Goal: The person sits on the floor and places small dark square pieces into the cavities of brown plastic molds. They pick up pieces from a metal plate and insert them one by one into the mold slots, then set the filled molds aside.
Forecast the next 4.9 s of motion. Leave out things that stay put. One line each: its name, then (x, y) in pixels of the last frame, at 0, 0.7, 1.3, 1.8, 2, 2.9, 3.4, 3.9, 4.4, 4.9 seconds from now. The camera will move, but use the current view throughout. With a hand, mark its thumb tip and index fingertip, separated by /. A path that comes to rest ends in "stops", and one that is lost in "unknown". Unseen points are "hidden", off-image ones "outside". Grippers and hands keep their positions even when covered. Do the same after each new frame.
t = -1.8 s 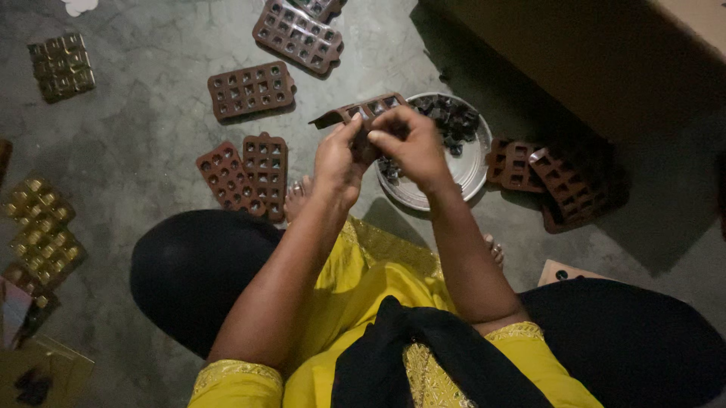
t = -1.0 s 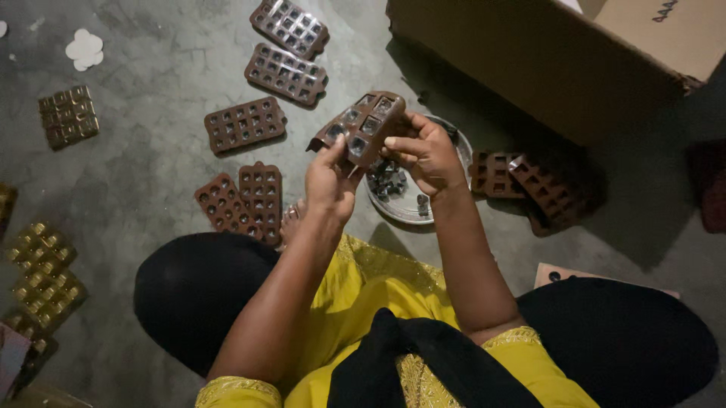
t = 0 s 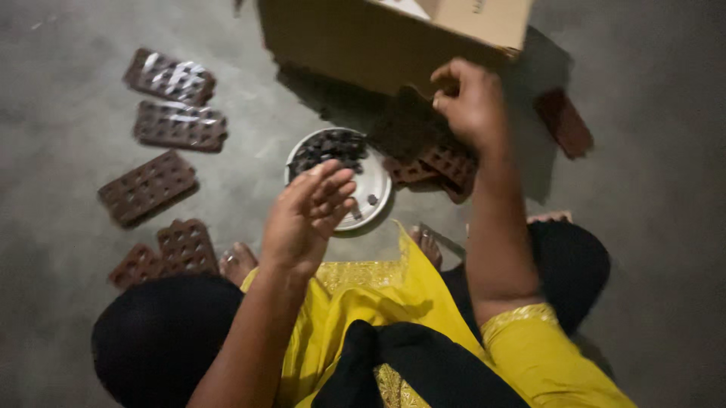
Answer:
brown silicone mold with filled cavities: (408, 125) (607, 191) (542, 239) (570, 241) (577, 241) (577, 241) (577, 241) (577, 241) (577, 241) hidden
brown silicone mold with large square cavities: (451, 165) (451, 165) (451, 165) (451, 165) (451, 165) (451, 165) (451, 165) (451, 165) (450, 169) (363, 148)
left hand: (314, 171)/(331, 166) (303, 152)/(313, 155) (300, 150)/(310, 153) (293, 153)/(305, 154) (293, 155)/(305, 155) (294, 163)/(309, 160) (290, 165)/(301, 162) (311, 152)/(325, 156) (332, 144)/(352, 147) (269, 124)/(283, 122)
right hand: (439, 100)/(438, 76) (623, 174)/(621, 184) (575, 237)/(577, 232) (502, 243)/(526, 237) (496, 244)/(520, 235) (491, 242)/(521, 226) (532, 221)/(537, 221) (434, 193)/(442, 170) (464, 188)/(466, 168) (418, 160)/(392, 132)

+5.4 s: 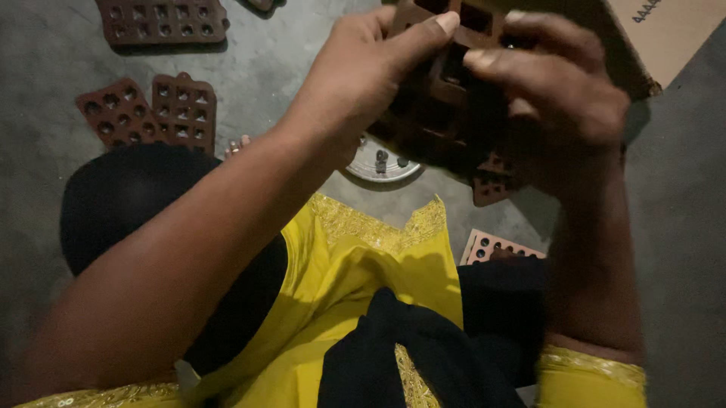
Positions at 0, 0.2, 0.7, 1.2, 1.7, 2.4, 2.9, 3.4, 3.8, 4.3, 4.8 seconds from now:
brown silicone mold with large square cavities: (445, 82) (401, 49) (369, 14) (406, 29) (445, 63) (460, 79) (448, 53) (409, 29) (416, 34) (447, 49) (465, 68)
small dark square piece: hidden hidden hidden hidden outside (458, 9) outside outside outside hidden hidden
small dark square piece: hidden hidden hidden hidden hidden hidden hidden hidden hidden (519, 0) (493, 15)
left hand: (439, 35)/(445, 44) (401, 14)/outside (374, 24)/outside (379, 59)/(375, 12) (417, 68)/outside (442, 84)/outside (429, 59)/outside (395, 37)/outside (400, 41)/(392, 7) (427, 10)/(432, 3) (442, 20)/(442, 30)
right hand: (468, 101)/(481, 65) (517, 38)/outside (417, 93)/(428, 66) (417, 80)/(424, 70) outside (446, 43)/(466, 18) (541, 11)/outside (419, 116)/(420, 96) (422, 107)/(422, 98) (530, 9)/outside (507, 38)/(511, 3)

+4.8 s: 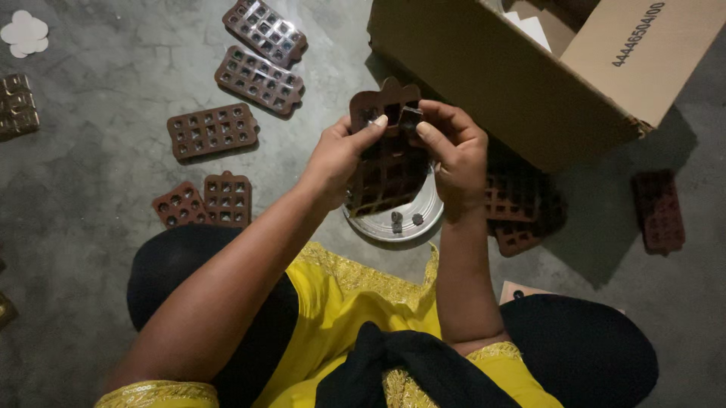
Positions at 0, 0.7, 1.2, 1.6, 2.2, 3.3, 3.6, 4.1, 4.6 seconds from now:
brown silicone mold with large square cavities: (386, 147) (385, 158) (391, 165) (393, 168) (386, 187) (361, 189) stops
left hand: (380, 119)/(384, 125) (391, 141)/(388, 127) (394, 147)/(391, 135) (393, 149)/(387, 135) (390, 159)/(387, 144) (366, 163)/(366, 160) (367, 162)/(368, 162) (371, 166)/(370, 164) (373, 159)/(374, 160)
right hand: (422, 128)/(421, 108) (413, 129)/(410, 113) (417, 135)/(413, 122) (409, 139)/(411, 122) (400, 144)/(410, 135) (390, 204)/(392, 193) (392, 201)/(397, 188) (392, 206)/(395, 192) (387, 183)/(390, 176)

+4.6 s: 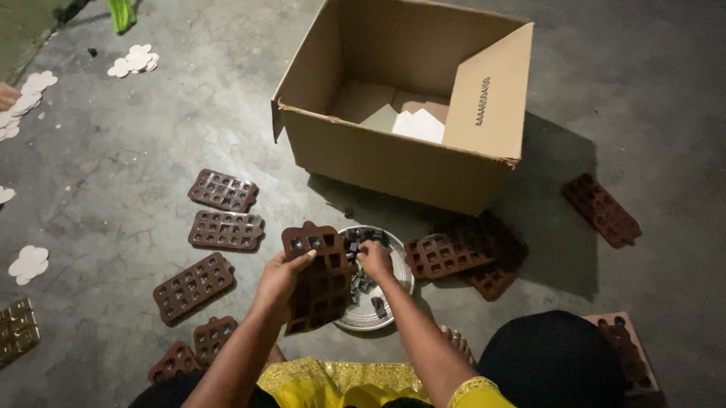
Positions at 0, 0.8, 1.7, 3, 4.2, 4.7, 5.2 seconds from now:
brown silicone mold with large square cavities: (316, 279) (321, 282) (306, 265) (320, 268) (320, 266) (318, 258) (316, 259)
small dark square piece: hidden hidden (352, 210) (325, 227) hidden hidden hidden
left hand: (311, 253)/(317, 251) (316, 256)/(320, 252) (296, 245)/(298, 237) (307, 254)/(305, 230) (306, 251)/(309, 240) (301, 250)/(305, 235) (301, 248)/(307, 236)
right hand: (359, 255)/(361, 246) (359, 278)/(353, 255) (341, 216)/(349, 207) (313, 239)/(328, 219) (327, 234)/(325, 217) (321, 230)/(314, 224) (312, 226)/(310, 216)

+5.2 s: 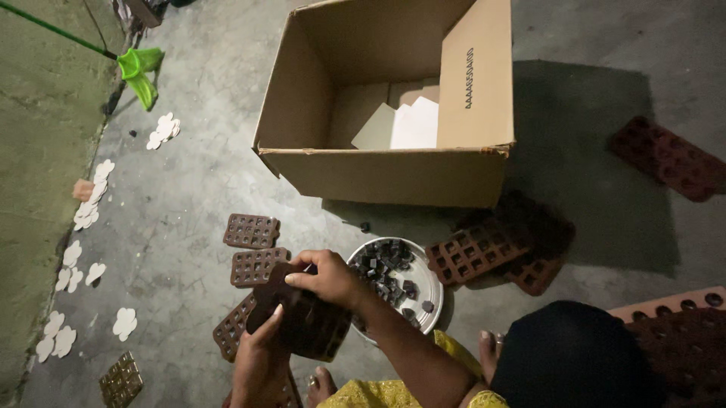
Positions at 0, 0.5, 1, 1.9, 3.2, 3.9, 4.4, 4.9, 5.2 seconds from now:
brown silicone mold with large square cavities: (299, 314) (290, 324) (285, 342) (271, 333) (265, 340) (268, 330) (269, 335) (270, 337) (276, 337)
small dark square piece: hidden hidden hidden (260, 299) (274, 306) hidden hidden hidden hidden
left hand: (278, 309)/(287, 291) (266, 319)/(273, 305) (261, 329)/(273, 316) (244, 318)/(253, 304) (230, 323)/(243, 307) (254, 330)/(257, 304) (256, 320)/(263, 312) (256, 322)/(263, 313) (262, 319)/(269, 314)
right hand: (289, 281)/(288, 269) (359, 277)/(368, 268) (390, 294)/(382, 282) (260, 307)/(261, 296) (274, 315)/(271, 302) (274, 301)/(279, 290) (313, 270)/(318, 268) (377, 300)/(381, 294) (378, 298)/(376, 292)

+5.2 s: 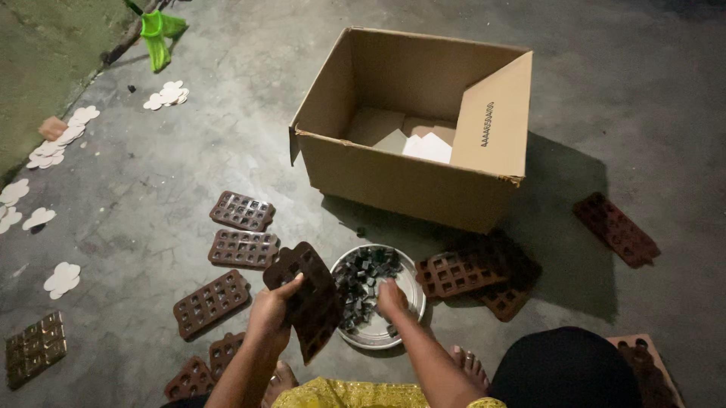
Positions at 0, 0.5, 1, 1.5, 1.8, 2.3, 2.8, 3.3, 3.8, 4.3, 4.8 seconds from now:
brown silicone mold with large square cavities: (306, 297) (306, 290) (302, 288) (298, 285) (298, 283) (303, 285) (304, 291) (301, 295) (303, 290) (309, 287) (310, 286)
small dark square piece: hidden (337, 248) (315, 271) hidden hidden hidden hidden hidden hidden hidden hidden
small dark square piece: hidden hidden hidden hidden hidden hidden hidden hidden (363, 265) (317, 271) (301, 277)
left hand: (300, 276)/(302, 275) (300, 269)/(303, 264) (298, 268)/(301, 266) (293, 268)/(297, 263) (293, 267)/(297, 264) (298, 270)/(300, 268) (296, 273)/(300, 272) (293, 277)/(296, 272) (291, 272)/(296, 269) (296, 269)/(298, 266) (289, 261)/(295, 267)
right hand: (381, 296)/(380, 289) (334, 257)/(331, 244) (320, 279)/(316, 266) (305, 278)/(300, 268) (306, 281)/(308, 270) (309, 281)/(321, 271) (342, 246)/(347, 245) (374, 304)/(371, 297) (361, 259)/(358, 258) (320, 279)/(316, 266) (304, 289)/(306, 277)

